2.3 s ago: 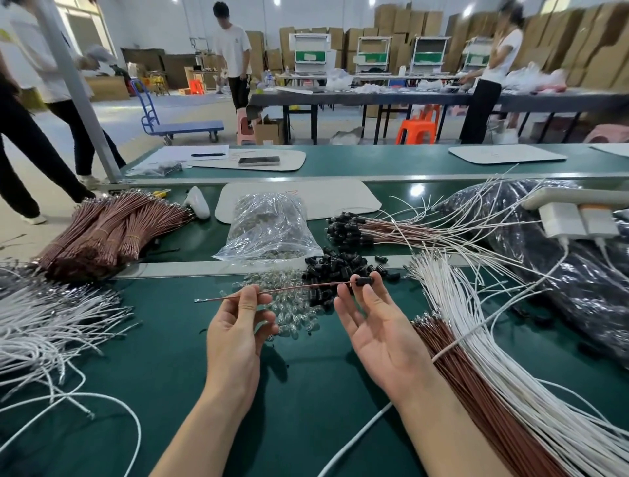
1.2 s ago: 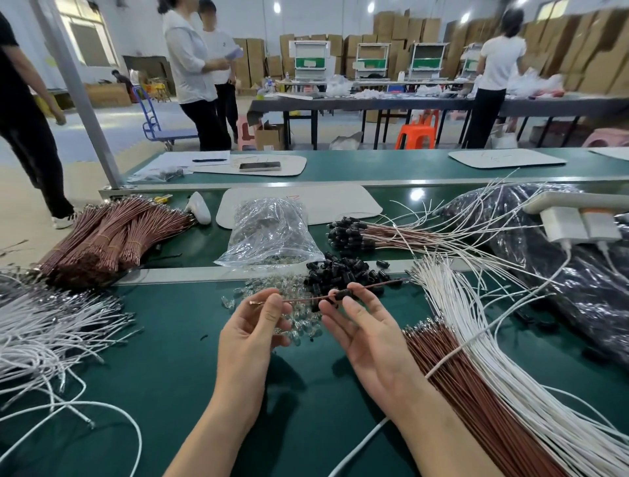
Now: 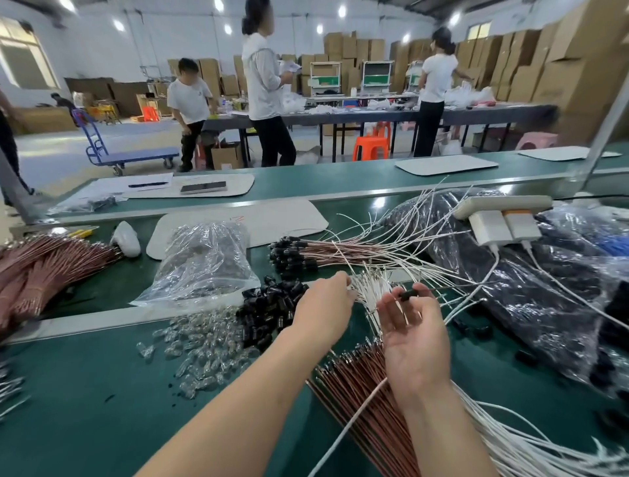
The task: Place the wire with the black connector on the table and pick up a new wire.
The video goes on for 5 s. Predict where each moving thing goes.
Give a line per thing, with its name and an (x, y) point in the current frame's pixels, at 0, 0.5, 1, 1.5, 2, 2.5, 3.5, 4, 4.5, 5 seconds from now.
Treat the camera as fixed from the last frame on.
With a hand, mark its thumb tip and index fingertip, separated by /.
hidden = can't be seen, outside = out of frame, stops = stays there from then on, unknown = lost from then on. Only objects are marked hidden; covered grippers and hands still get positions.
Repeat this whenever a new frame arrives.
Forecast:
brown wire: (401, 304) (400, 305) (397, 307) (331, 291) (304, 312) (317, 311) (326, 311) (321, 308) (313, 313) (305, 321)
black connector sleeve: (407, 295) (405, 297) (400, 298) (314, 303) (287, 333) (305, 323) (317, 318) (311, 318) (301, 324) (290, 331)
white wire: hidden hidden (350, 268) (229, 248) (184, 363) (187, 369) (140, 393) (140, 393) (127, 404) (113, 414)
left hand: (351, 286)/(348, 281) (375, 279)/(361, 299) (341, 214)/(347, 225) (136, 250)/(132, 257) (78, 358)/(33, 364) (260, 303)/(251, 300) (231, 375)/(235, 378) (231, 376)/(236, 378) (233, 377)/(224, 390) (233, 377)/(222, 385)
right hand: (405, 297)/(408, 283) (404, 298)/(406, 283) (395, 300)/(397, 284) (311, 310)/(309, 293) (282, 339)/(278, 326) (301, 327)/(299, 309) (319, 318)/(310, 304) (313, 318)/(301, 303) (303, 324)/(293, 307) (294, 332)/(283, 317)

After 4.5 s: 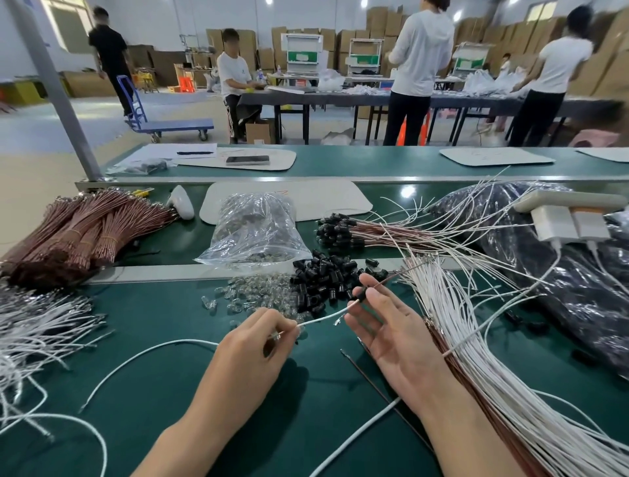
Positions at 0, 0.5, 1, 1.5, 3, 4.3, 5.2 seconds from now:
brown wire: (375, 285) (368, 291) (344, 303) (348, 312) (349, 316) (372, 310) (331, 322)
black connector sleeve: (363, 294) (353, 299) (322, 315) (309, 319) (310, 323) (309, 331) (263, 319)
white wire: (211, 343) (197, 351) (166, 344) (167, 343) (172, 341) (210, 352) (390, 297)
left hand: (299, 333)/(291, 344) (296, 335)/(287, 340) (303, 332)/(295, 339) (296, 325)/(289, 334) (301, 333)/(299, 332) (308, 336)/(314, 320) (260, 321)/(266, 309)
right hand: (366, 294)/(355, 278) (357, 301)/(346, 286) (326, 314)/(315, 299) (315, 322)/(304, 305) (323, 310)/(311, 307) (370, 291)/(362, 287) (523, 267)/(517, 267)

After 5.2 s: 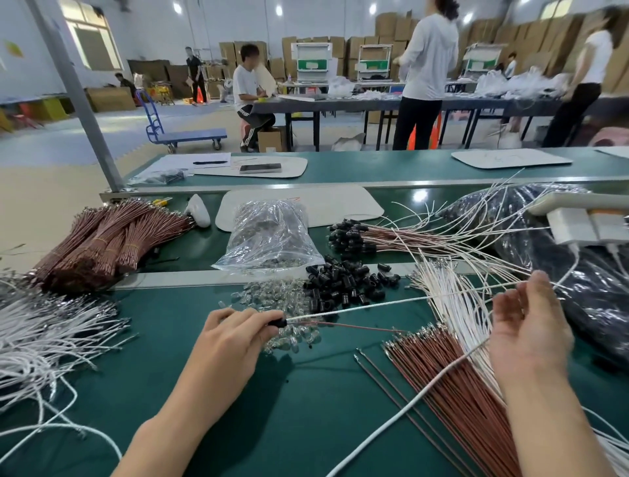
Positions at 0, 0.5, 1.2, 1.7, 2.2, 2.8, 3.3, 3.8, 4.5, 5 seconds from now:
brown wire: (344, 326) (374, 312) (380, 305) (394, 292) (384, 292) (381, 293) (385, 300) (391, 300) (381, 306) (381, 300)
black connector sleeve: (278, 323) (309, 327) (334, 318) (342, 316) (340, 318) (338, 316) (340, 320) (360, 306) (348, 313) (349, 312)
white wire: (403, 301) (347, 275) (371, 269) (372, 265) (366, 265) (363, 264) (366, 264) (382, 266) (372, 270) (374, 269)
left hand: (275, 324)/(281, 313) (309, 333)/(320, 316) (303, 333)/(308, 332) (310, 341)/(313, 341) (309, 339)/(317, 340) (311, 334)/(316, 337) (312, 336)/(315, 336) (251, 326)/(252, 317) (314, 335)/(310, 336) (313, 335)/(312, 336)
right hand: (538, 271)/(532, 270) (310, 328)/(304, 318) (334, 316)/(327, 304) (322, 327)/(327, 310) (316, 330)/(324, 312) (312, 330)/(309, 321) (314, 331)/(308, 331) (338, 316)/(326, 316) (328, 319)/(317, 323) (326, 316)/(315, 320)

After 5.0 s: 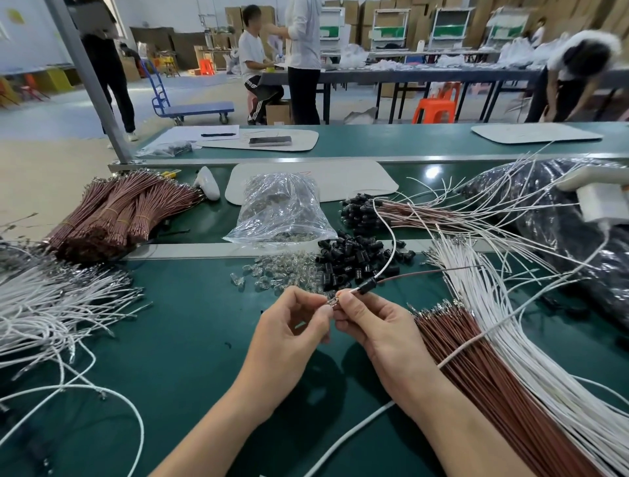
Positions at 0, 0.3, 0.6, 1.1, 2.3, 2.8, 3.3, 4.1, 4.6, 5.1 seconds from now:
brown wire: (401, 275) (405, 274) (403, 282) (396, 285) (395, 290) (403, 294) (406, 301) (406, 294) (412, 299) (406, 298)
black connector sleeve: (367, 286) (364, 287) (366, 288) (358, 294) (336, 300) (333, 300) (318, 301) (310, 304) stops
white wire: (394, 243) (392, 242) (395, 245) (385, 250) (380, 248) (392, 253) (403, 260) (406, 263) stops
left hand: (329, 309)/(327, 309) (331, 311)/(328, 309) (333, 309)/(330, 295) (331, 315)/(327, 313) (328, 310)/(327, 300) (328, 310)/(326, 296) (329, 304)/(304, 320) (321, 305)/(301, 323) (326, 306)/(301, 326) (322, 301)/(306, 320)
right hand: (343, 290)/(331, 294) (340, 294)/(327, 294) (343, 294)/(330, 294) (337, 299)/(323, 304) (340, 291)/(325, 305) (347, 291)/(339, 291) (345, 292)/(336, 292) (344, 292)/(334, 300) (347, 294)/(337, 298) (344, 294)/(330, 301)

